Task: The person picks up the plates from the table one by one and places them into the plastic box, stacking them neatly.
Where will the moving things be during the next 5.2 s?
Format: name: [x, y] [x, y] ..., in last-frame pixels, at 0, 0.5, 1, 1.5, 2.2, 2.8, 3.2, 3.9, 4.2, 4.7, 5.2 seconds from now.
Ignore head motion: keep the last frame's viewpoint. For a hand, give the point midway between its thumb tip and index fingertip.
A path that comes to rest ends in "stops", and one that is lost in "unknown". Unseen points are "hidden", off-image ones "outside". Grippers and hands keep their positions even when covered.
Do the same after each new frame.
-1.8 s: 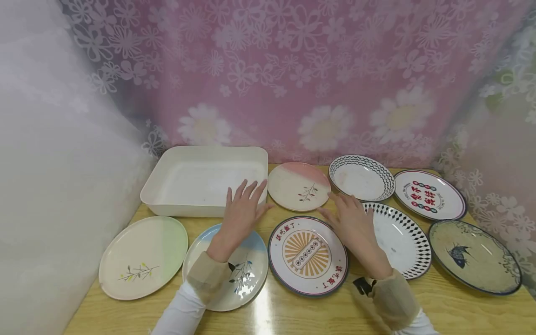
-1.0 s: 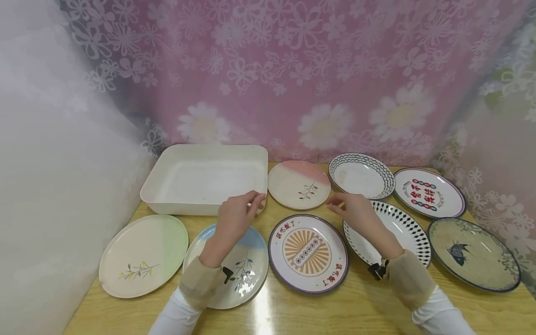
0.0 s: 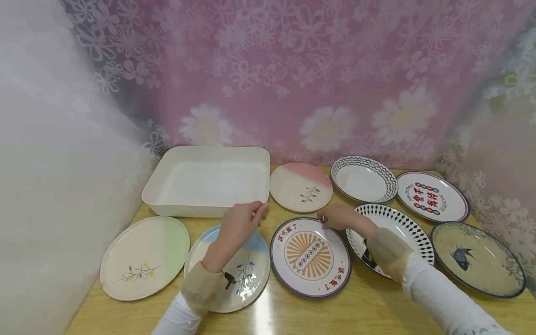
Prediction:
white plate with orange sunburst: [310, 257] [309, 254] [309, 249] [310, 229] [304, 219] [300, 222] [296, 223] [281, 201] [263, 184] [236, 167] [233, 174]
left hand: [273, 212] [273, 213] [271, 213] [271, 208] [277, 211] [269, 208] [266, 208] [251, 194] [235, 182] [212, 172] [210, 175]
right hand: [326, 226] [325, 221] [328, 219] [336, 202] [342, 208] [337, 213] [336, 213] [331, 203] [329, 206] [330, 209] [331, 211]

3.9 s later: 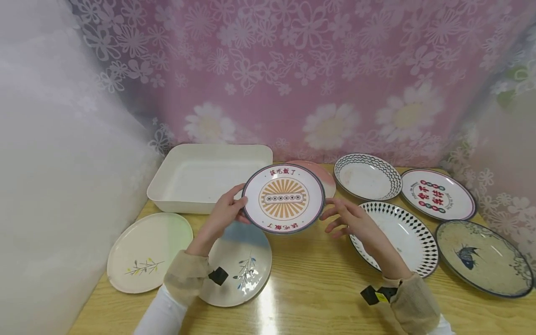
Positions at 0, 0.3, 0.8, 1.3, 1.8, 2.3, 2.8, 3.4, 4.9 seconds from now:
white plate with orange sunburst: [283, 198] [265, 182] [239, 165] [236, 172] [238, 178] stops
left hand: [253, 191] [238, 179] [215, 170] [213, 172] [218, 176] [221, 183] [217, 192] [215, 188] [260, 177]
right hand: [332, 200] [331, 203] [332, 206] [332, 208] [333, 208] [332, 209] [332, 210] [338, 209] [412, 188]

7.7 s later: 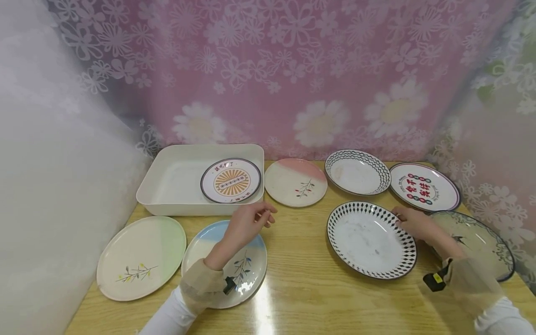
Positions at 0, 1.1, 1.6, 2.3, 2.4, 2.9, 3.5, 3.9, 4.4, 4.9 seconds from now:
white plate with black diamond rim: [371, 240] [335, 219] [315, 222] [306, 228] [306, 228] [303, 228] [287, 211] [260, 182] [230, 166] [227, 175]
left hand: [278, 212] [295, 213] [286, 212] [275, 217] [274, 218] [272, 220] [257, 208] [233, 190] [209, 178] [208, 183]
right hand: [398, 219] [369, 206] [353, 208] [346, 215] [345, 214] [343, 212] [335, 198] [329, 207] [330, 211] [332, 212]

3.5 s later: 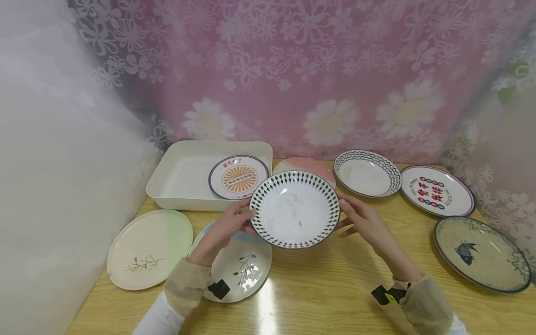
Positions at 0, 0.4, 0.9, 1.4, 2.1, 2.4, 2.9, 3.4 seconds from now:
white plate with black diamond rim: [294, 209] [268, 180] [238, 163] [235, 172] stops
left hand: [264, 206] [241, 187] [218, 174] [216, 179] [219, 180] [219, 179] [219, 185] [218, 188]
right hand: [343, 198] [337, 208] [338, 211] [339, 213] [341, 216] [340, 216] [341, 217] [348, 207]

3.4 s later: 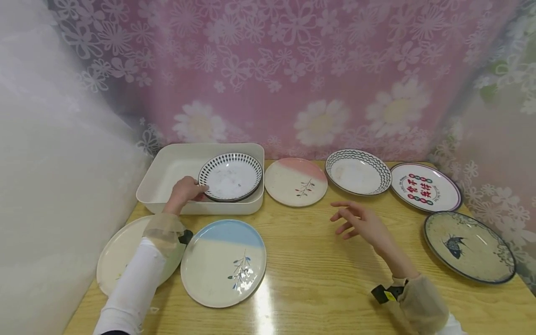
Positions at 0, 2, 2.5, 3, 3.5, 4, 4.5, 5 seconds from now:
white plate with black wavy rim: [358, 172] [358, 172] [357, 173] [358, 170] [346, 168] [326, 187] [314, 212] [310, 220]
left hand: [210, 191] [280, 215] [280, 215] [281, 214] [282, 203] [284, 190] [284, 209] [281, 218]
right hand: [340, 206] [382, 191] [381, 191] [382, 190] [375, 184] [363, 195] [353, 214] [348, 222]

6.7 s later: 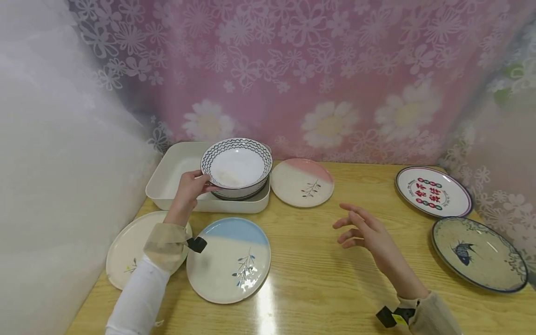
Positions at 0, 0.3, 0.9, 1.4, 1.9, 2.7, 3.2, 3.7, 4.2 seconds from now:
left hand: [217, 174] [216, 179] [217, 182] [217, 178] [219, 188] [212, 172] [235, 165] [259, 179] [270, 195]
right hand: [349, 207] [349, 209] [351, 211] [348, 215] [348, 214] [359, 194] [366, 168] [352, 164] [338, 178]

